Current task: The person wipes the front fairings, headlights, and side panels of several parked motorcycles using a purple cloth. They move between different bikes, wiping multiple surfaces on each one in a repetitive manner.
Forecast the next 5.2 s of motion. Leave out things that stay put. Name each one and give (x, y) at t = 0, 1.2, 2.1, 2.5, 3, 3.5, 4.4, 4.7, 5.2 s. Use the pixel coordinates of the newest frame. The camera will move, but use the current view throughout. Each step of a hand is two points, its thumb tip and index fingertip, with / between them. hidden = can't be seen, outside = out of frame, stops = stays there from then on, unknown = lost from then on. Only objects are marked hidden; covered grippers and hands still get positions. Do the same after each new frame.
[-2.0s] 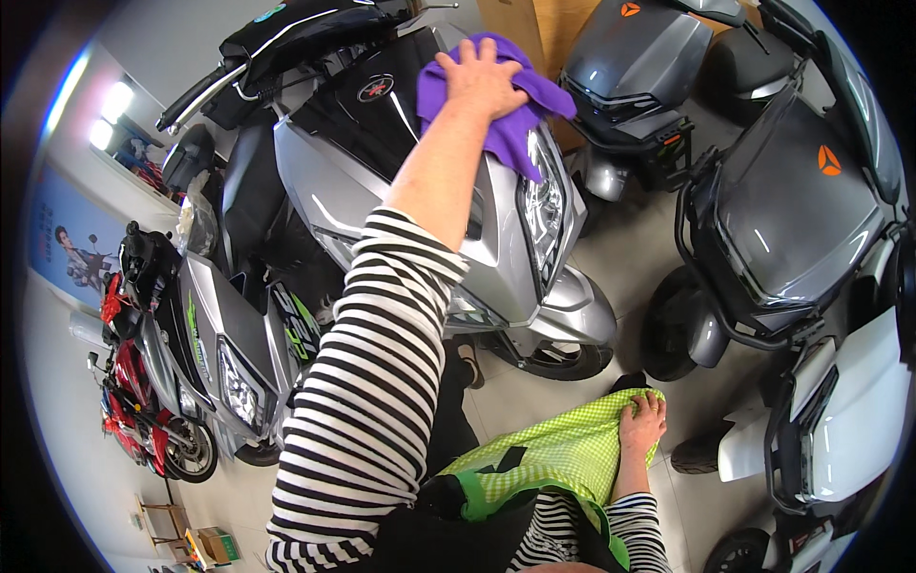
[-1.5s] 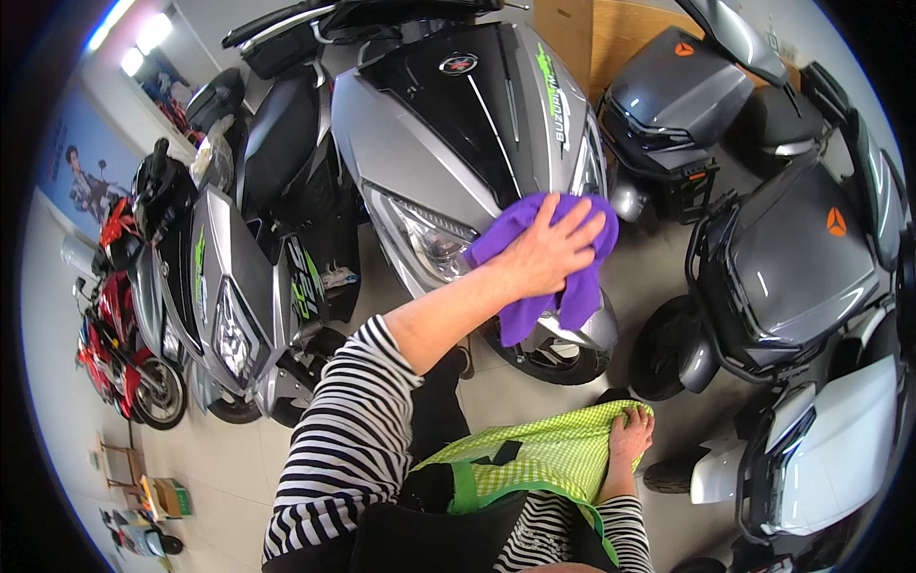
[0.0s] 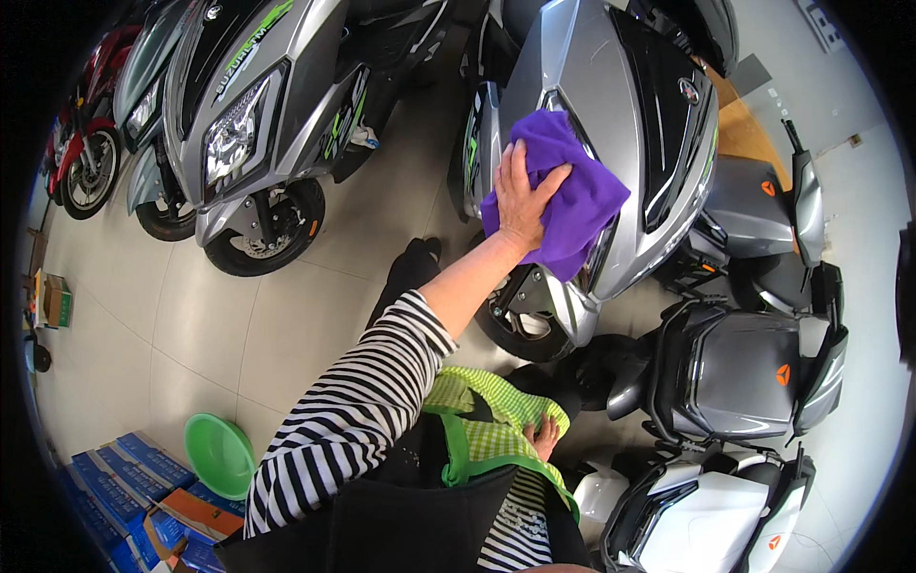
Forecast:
purple cloth: (558, 193) (514, 131) (478, 335) (477, 336) (476, 323) stops
left hand: (570, 204)/(570, 166) (506, 130)/(494, 99) (465, 335)/(473, 321) (460, 332)/(471, 321) (464, 319)/(466, 308) stops
right hand: (525, 426)/(543, 412) (526, 422)/(534, 412) (612, 558)/outside (604, 554)/outside (617, 542)/(673, 565) (585, 554)/outside (595, 559)/outside (596, 558)/outside (604, 547)/(645, 565)

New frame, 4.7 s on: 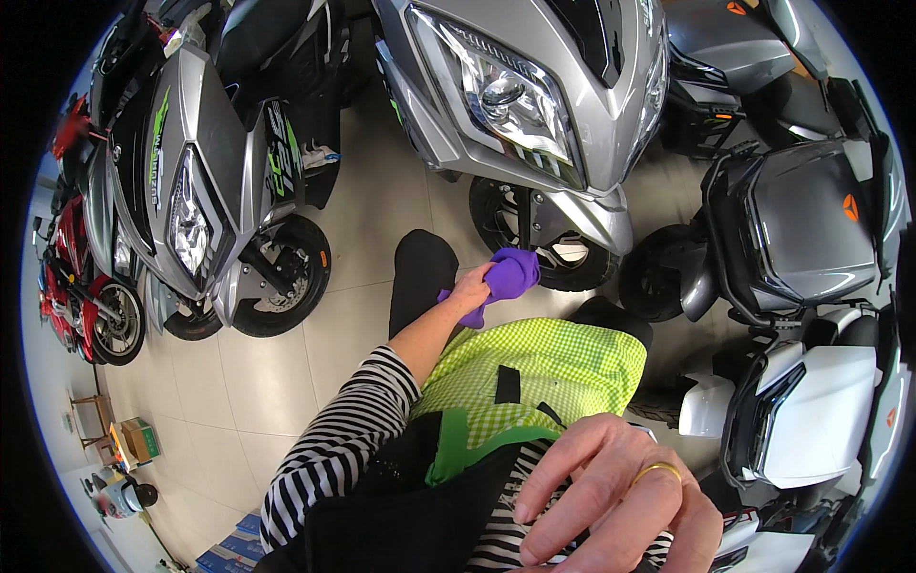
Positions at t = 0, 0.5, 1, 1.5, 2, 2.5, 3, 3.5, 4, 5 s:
purple cloth: (511, 274) (510, 275) (478, 211) (501, 76) (547, 178) (419, 41) (514, 175) (486, 58) (600, 56) (535, 93)
left hand: (494, 279)/(496, 263) (496, 282)/(496, 266) (461, 210)/(460, 183) (517, 94)/(515, 62) (566, 199)/(570, 194) (429, 48)/(392, 22) (523, 191)/(518, 176) (479, 63)/(457, 5) (608, 64)/(634, 42) (550, 107)/(554, 92)
right hand: outside outside (590, 314)/(603, 291) (559, 339)/(561, 329) (562, 336)/(561, 326) (565, 330)/(563, 323) (563, 325)/(562, 318) (569, 325)/(565, 318) (572, 320)/(568, 313) (585, 324)/(581, 315)

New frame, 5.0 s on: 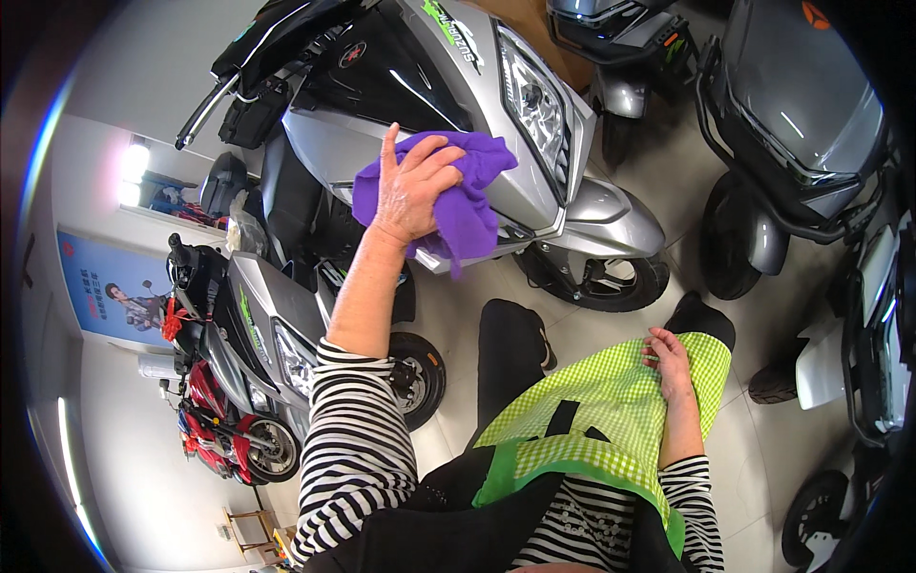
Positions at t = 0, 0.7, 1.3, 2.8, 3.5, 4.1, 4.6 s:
purple cloth: (441, 192) (314, 143) (457, 189) (459, 105) (521, 196) (556, 258) (556, 227)
left hand: (461, 192)/(454, 180) (304, 121)/(298, 115) (466, 171)/(481, 146) (430, 54)/(420, 51) (497, 199)/(491, 163) (528, 237)/(523, 205) (541, 236)/(552, 209)

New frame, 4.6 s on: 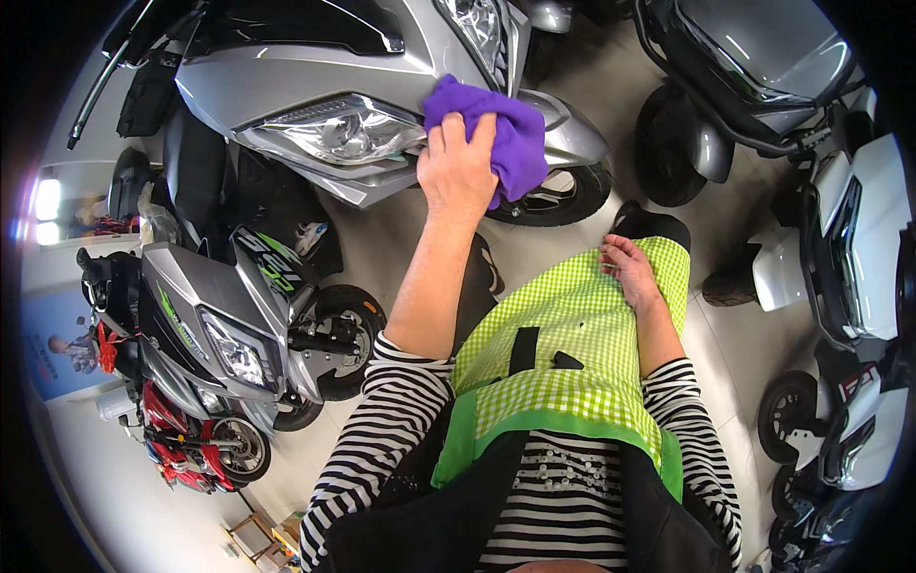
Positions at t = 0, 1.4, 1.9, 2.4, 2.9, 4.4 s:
purple cloth: (494, 136) (534, 133) (556, 144) (522, 135) (540, 145) (496, 248)
left hand: (477, 148)/(488, 117) (551, 112)/(544, 99) (598, 149)/(591, 135) (523, 112)/(508, 91) (534, 146)/(545, 123) (485, 202)/(503, 187)
right hand: (608, 246)/(605, 238) (639, 260)/(643, 245) (642, 262)/(645, 249) (646, 262)/(648, 251) (647, 260)/(650, 247) (652, 257)/(654, 242)

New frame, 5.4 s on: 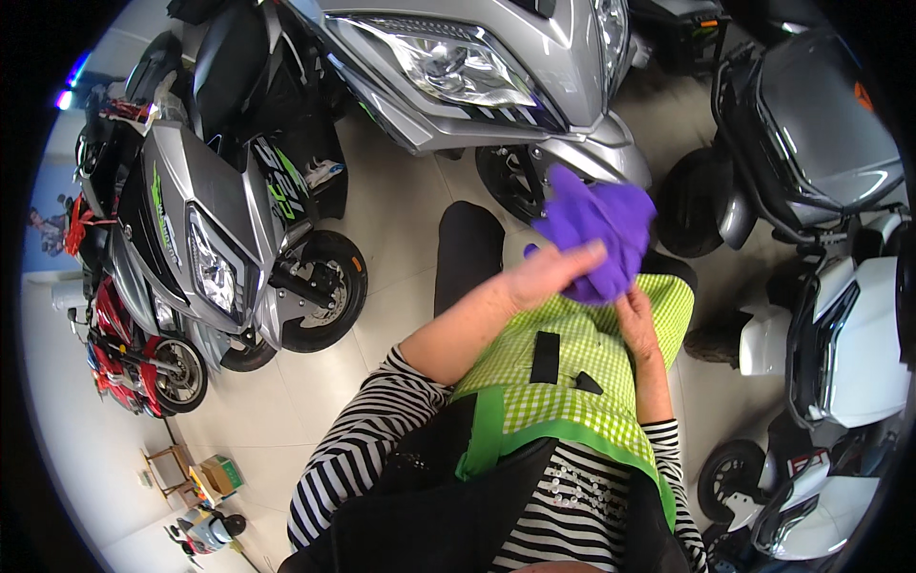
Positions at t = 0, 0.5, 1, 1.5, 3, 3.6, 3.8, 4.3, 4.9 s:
purple cloth: (597, 232) (638, 295) (633, 113) outside (433, 117) outside outside outside outside
left hand: (599, 247)/(613, 239) (564, 274)/(566, 264) (483, 245)/(476, 227) (475, 240)/(469, 227) (473, 234)/(470, 225) (472, 236)/(469, 227) stops
right hand: (612, 290)/(609, 274) (612, 280)/(623, 249) (580, 118)/(592, 83) outside (431, 162)/(413, 139) outside outside outside outside

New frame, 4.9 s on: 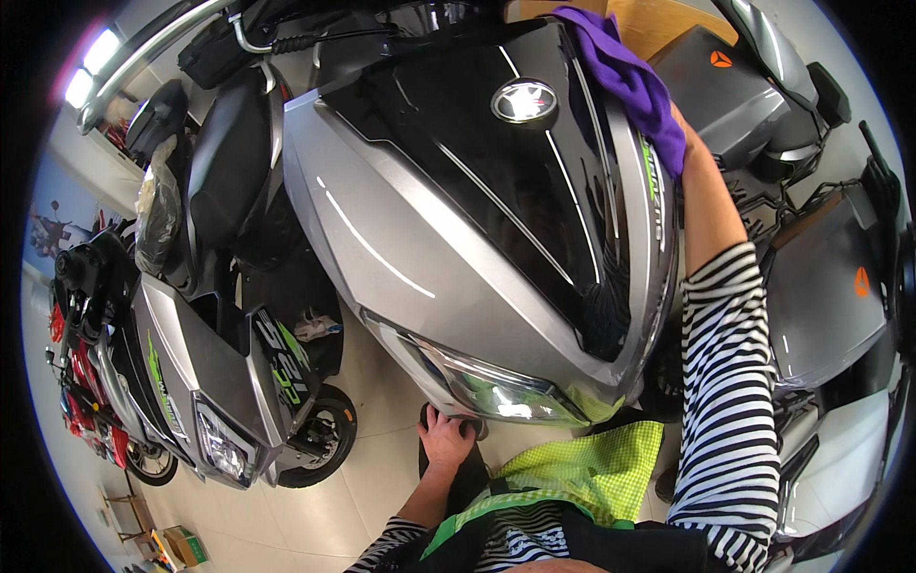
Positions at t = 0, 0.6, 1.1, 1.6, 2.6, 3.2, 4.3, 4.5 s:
purple cloth: (630, 89) (625, 334) (598, 299) (626, 197) (491, 461) (649, 315) (654, 331) (623, 359)
left hand: (468, 429)/(462, 418) (471, 426)/(467, 413) (397, 381)/(363, 352) (415, 389)/(372, 332) (418, 354)/(378, 323) (467, 454)/(463, 443) (465, 440)/(461, 434) (468, 439)/(464, 433)
right hand: (618, 85)/(603, 67) (621, 334)/(648, 295) (558, 311)/(574, 244) (647, 178)/(653, 152) (515, 479)/(506, 451) (612, 351)/(622, 315) (648, 370)/(652, 338) (597, 379)/(592, 351)

